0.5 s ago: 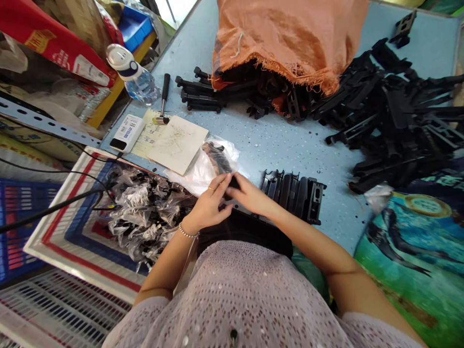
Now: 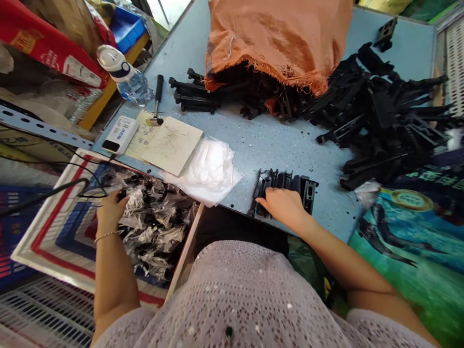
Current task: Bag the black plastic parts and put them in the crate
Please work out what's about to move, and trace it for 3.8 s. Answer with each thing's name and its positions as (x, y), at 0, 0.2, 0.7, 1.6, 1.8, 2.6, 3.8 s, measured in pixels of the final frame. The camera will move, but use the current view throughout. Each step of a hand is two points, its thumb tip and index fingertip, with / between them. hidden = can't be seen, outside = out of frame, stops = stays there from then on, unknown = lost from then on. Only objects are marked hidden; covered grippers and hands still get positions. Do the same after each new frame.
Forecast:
black plastic part: (262, 191) (258, 191) (236, 159) (215, 181) (223, 176) (121, 187) hidden
black plastic part: hidden hidden hidden (278, 191) (278, 191) (278, 191) (225, 165)
clear plastic bag: hidden hidden (213, 168) (208, 164) (213, 172) (122, 184) hidden
left hand: (132, 195)/(130, 195) (168, 179)/(168, 181) (206, 162)/(199, 161) (191, 176)/(192, 152) (203, 187)/(212, 164) (141, 190)/(132, 195) (198, 173)/(197, 153)
right hand: (261, 199)/(272, 199) (259, 200)/(266, 197) (239, 169)/(235, 166) (221, 188)/(219, 190) (225, 183)/(224, 185) (287, 187)/(270, 181) (232, 178)/(231, 169)

